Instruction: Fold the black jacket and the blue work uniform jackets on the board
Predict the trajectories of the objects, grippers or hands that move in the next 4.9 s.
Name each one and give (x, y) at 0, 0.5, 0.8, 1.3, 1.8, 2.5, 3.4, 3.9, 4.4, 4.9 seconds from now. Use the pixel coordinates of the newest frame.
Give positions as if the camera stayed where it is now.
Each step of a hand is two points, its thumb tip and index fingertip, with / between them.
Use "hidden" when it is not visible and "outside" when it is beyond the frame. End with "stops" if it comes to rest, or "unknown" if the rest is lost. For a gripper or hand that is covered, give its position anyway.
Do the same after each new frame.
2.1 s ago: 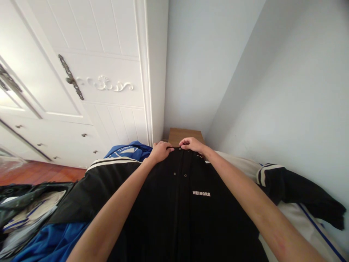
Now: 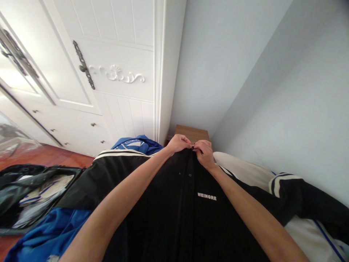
left hand: (192, 147)/(189, 145) (191, 148)/(189, 145) (188, 146)/(189, 143) (173, 149)/(180, 148) (174, 143)/(174, 144) (173, 150)/(171, 142) (178, 141)/(174, 146) (180, 143)/(177, 143) (180, 145)/(175, 146) (177, 142)/(169, 148)
right hand: (195, 147)/(193, 150) (193, 148)/(193, 150) (192, 147)/(192, 148) (182, 147)/(190, 152) (185, 142)/(186, 147) (181, 148)/(175, 139) (196, 157)/(192, 157) (196, 150)/(195, 152) (200, 153)/(200, 156) (200, 153)/(199, 153)

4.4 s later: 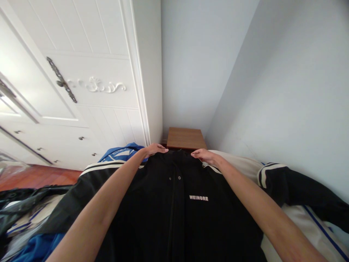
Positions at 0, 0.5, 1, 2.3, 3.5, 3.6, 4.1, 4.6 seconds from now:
left hand: (169, 149)/(165, 150) (167, 146)/(159, 154) (183, 152)/(182, 150) (165, 150)/(161, 153) (162, 150)/(160, 153) (164, 150)/(160, 152) (164, 152)/(160, 153) (161, 154)/(161, 151)
right hand: (190, 155)/(191, 158) (192, 154)/(190, 154) (189, 158)/(186, 156) (187, 155)/(185, 154) (161, 151)/(169, 152) (162, 153)/(168, 153) (157, 145)/(165, 149) (163, 148)/(164, 148)

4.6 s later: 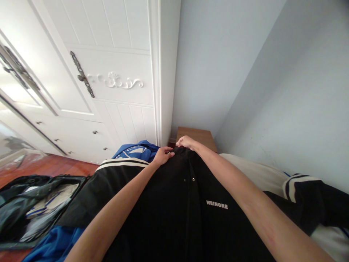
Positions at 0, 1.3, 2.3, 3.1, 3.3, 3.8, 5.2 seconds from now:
black jacket with white stripes: (192, 217) (191, 221) (192, 248) (190, 244) stops
left hand: (175, 154)/(174, 151) (173, 153)/(170, 158) (183, 185)/(183, 176) (183, 177)/(181, 172) (183, 177)/(179, 173) (188, 179)/(182, 170) (183, 179)/(185, 182)
right hand: (176, 148)/(177, 147) (200, 154)/(199, 156) (193, 181)/(189, 180) (191, 183)/(187, 179) (190, 184)/(186, 179) (187, 183)/(186, 179) (185, 182)/(187, 179)

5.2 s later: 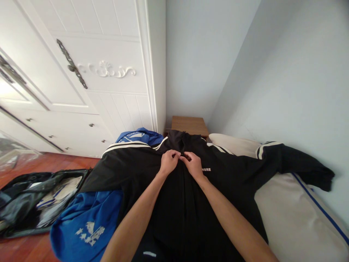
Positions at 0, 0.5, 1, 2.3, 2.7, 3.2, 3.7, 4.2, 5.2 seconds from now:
left hand: (178, 154)/(180, 156) (178, 154)/(181, 156) (177, 153)/(179, 155) (178, 158)/(182, 159) (174, 152)/(175, 150) (164, 150)/(160, 145) (175, 144)/(174, 136) (170, 141)/(171, 139) (122, 241)/(127, 225)
right hand: (180, 156)/(182, 154) (182, 156)/(181, 156) (183, 157)/(182, 155) (181, 158)/(181, 161) (183, 153)/(183, 159) (188, 155)/(185, 150) (177, 145)/(175, 137) (178, 146)/(176, 138) (210, 224)/(203, 207)

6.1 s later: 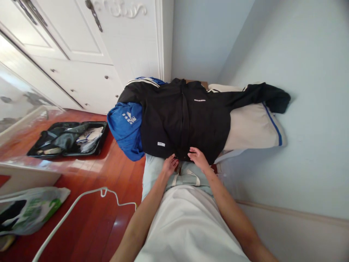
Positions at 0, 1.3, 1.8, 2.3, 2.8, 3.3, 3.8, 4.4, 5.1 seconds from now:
left hand: (176, 155)/(174, 156) (184, 157)/(181, 160) (187, 157)/(183, 160) (187, 156)/(183, 160) (191, 157)/(188, 158) (189, 155)/(187, 159) (181, 155)/(181, 151) (180, 153)/(184, 149) (168, 169)/(182, 162)
right hand: (188, 152)/(189, 147) (197, 150)/(197, 147) (191, 154)/(188, 151) (190, 155)/(186, 152) (192, 155)/(189, 151) (190, 159)/(187, 150) (189, 150)/(184, 142) (191, 152)/(179, 146) (202, 145)/(200, 140)

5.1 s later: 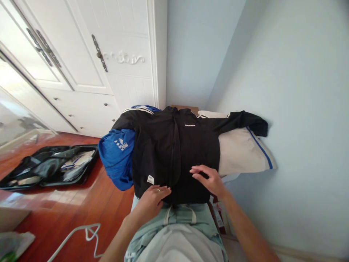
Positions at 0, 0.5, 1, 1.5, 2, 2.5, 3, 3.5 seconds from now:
left hand: (159, 203)/(174, 193) (178, 167)/(172, 157) (173, 164)/(174, 165) (164, 158)/(163, 162) (171, 155)/(172, 148) (174, 145)/(174, 137) (155, 121)/(156, 117) unknown
right hand: (194, 175)/(192, 168) (203, 131)/(203, 125) (194, 136)/(193, 134) (192, 134)/(191, 132) (171, 140)/(169, 131) (166, 128)/(168, 122) (179, 119)/(179, 117) (212, 123)/(217, 124)

